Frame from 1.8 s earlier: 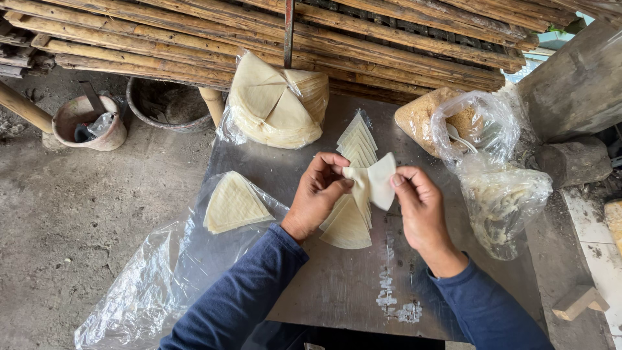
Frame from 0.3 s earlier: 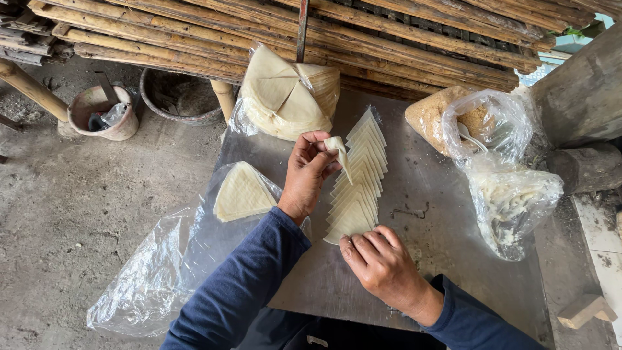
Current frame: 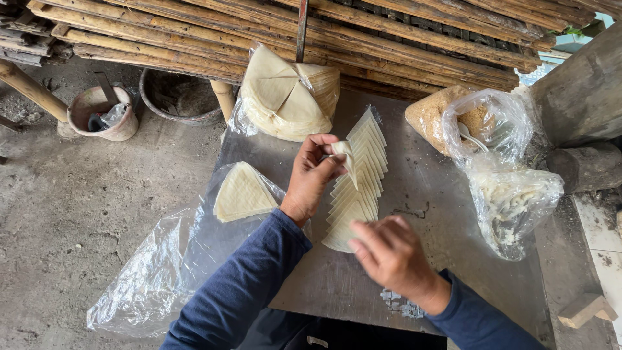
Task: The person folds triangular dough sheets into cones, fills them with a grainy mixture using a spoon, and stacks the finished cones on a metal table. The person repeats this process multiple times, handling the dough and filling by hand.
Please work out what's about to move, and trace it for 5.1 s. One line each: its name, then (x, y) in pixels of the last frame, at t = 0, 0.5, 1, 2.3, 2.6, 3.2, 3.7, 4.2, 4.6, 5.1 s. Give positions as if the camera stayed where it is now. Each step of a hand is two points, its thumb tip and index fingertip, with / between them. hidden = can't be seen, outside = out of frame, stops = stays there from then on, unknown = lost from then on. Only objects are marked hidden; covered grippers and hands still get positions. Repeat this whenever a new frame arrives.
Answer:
triangular dough sheet: hidden (384, 200) (409, 173) (349, 225) (348, 234) (348, 234) (348, 234) hidden hidden hidden
triangular dough sheet: (347, 159) (370, 202) (363, 173) (338, 165) (344, 166) (381, 206) (364, 218) (347, 231) (345, 235) (358, 239)
left hand: (340, 156)/(335, 140) (372, 188)/(372, 167) (350, 164)/(348, 152) (334, 150)/(333, 140) (340, 153)/(338, 144) (365, 179)/(369, 168) (341, 151)/(343, 148) stops
right hand: (349, 242)/(352, 222) (386, 198)/(379, 189) (429, 173)/(428, 165) (350, 249)/(345, 236) (350, 246)/(353, 226) (390, 200)/(384, 195) (379, 212)/(377, 203) (353, 256)/(346, 241) (348, 257)/(343, 245) (426, 230)/(425, 218)

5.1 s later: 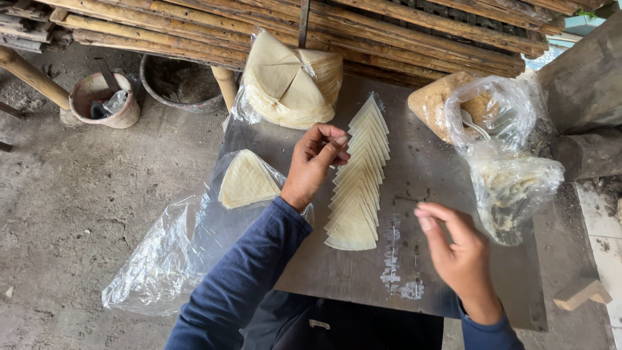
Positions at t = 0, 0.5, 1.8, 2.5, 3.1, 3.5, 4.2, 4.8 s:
left hand: (339, 140)/(341, 137) (347, 207)/(345, 193) (346, 234)/(340, 207) (349, 228)/(340, 199) (344, 211)/(339, 184) stops
right hand: (424, 218)/(423, 206) (512, 254)/(507, 233) (507, 208)/(492, 187) (416, 239)/(409, 214) (371, 229)/(359, 202) (375, 212)/(360, 189) (367, 227)/(356, 203) (370, 192)/(362, 166)

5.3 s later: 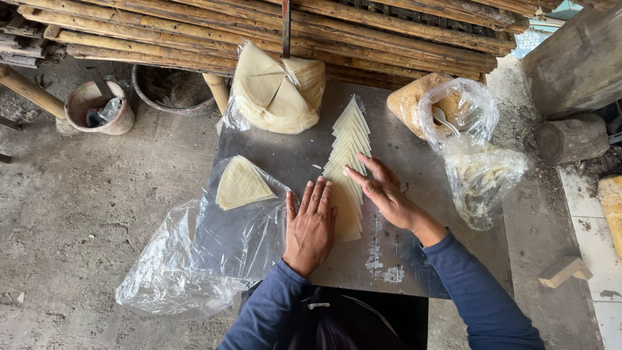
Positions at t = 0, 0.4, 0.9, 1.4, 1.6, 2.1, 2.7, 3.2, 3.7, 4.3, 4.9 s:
left hand: (333, 208)/(327, 182) (324, 179)/(324, 150) (327, 178)/(325, 152) (327, 178)/(326, 151) (326, 180)/(331, 151) (325, 179)/(332, 153) (325, 179)/(331, 153) (326, 179)/(332, 152) (327, 179)/(333, 152) (327, 175)/(332, 151) (337, 151)/(342, 131)
right hand: (368, 188)/(347, 170) (352, 197)/(344, 174) (359, 190)/(351, 164) (352, 190)/(345, 165) (353, 181)/(347, 159) (363, 159)/(356, 150) (360, 162)/(356, 152) (353, 169)/(347, 148) (356, 177)/(346, 158) (355, 147)/(348, 130) (356, 147)/(351, 127)

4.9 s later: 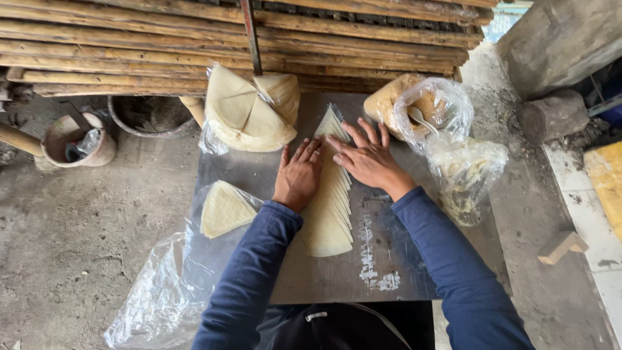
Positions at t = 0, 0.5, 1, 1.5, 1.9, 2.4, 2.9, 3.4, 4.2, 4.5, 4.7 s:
right hand: (337, 159)/(330, 140) (437, 202)/(427, 186) (481, 190)/(475, 169) (481, 189)/(471, 173) (478, 199)/(465, 181) (416, 187)/(404, 172) (361, 159)/(336, 144) (372, 155)/(337, 143) (365, 141)/(339, 139) (362, 147)/(336, 140) (361, 157)/(331, 147)

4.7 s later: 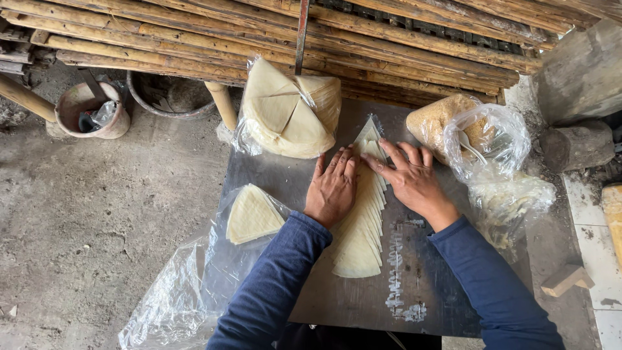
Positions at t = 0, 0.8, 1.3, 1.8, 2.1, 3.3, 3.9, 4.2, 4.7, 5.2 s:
right hand: (396, 172)/(366, 158) (399, 140)/(380, 135) (396, 149)/(372, 132) (395, 145)/(371, 127) (394, 147)/(369, 126) (401, 148)/(371, 132) (402, 154)/(371, 132) (402, 152)/(371, 132) (404, 173)/(377, 147) (417, 186)/(397, 156)

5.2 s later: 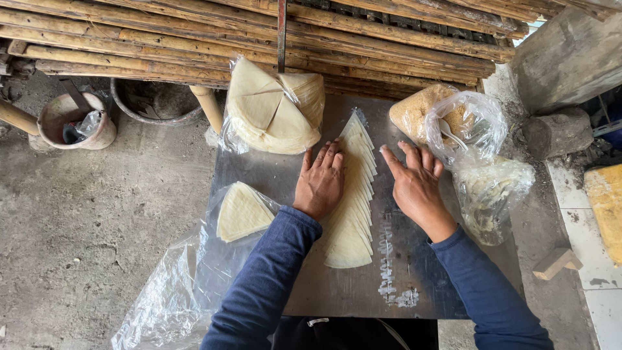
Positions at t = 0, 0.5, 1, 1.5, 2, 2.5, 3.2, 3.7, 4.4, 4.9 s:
triangular dough sheet: (348, 248) (348, 248) (348, 248) (348, 248) (348, 248) (348, 248) (346, 245) (352, 246) (342, 248) (358, 229)
left hand: (341, 167)/(338, 152) (339, 167)/(336, 153) (337, 163)/(336, 145) (333, 254)/(336, 235) (329, 272)/(333, 257) (329, 271)/(332, 258) (329, 261)/(320, 252) (335, 255)/(326, 249) (328, 251)/(322, 240) (328, 253)/(328, 244)
right hand: (405, 176)/(384, 148) (403, 189)/(379, 162) (359, 283)/(356, 247) (362, 291)/(346, 260) (368, 266)/(349, 246) (353, 298)/(378, 247) (347, 287)/(349, 266) (359, 278)/(366, 253) (340, 266)/(345, 239) (362, 236)/(369, 215)

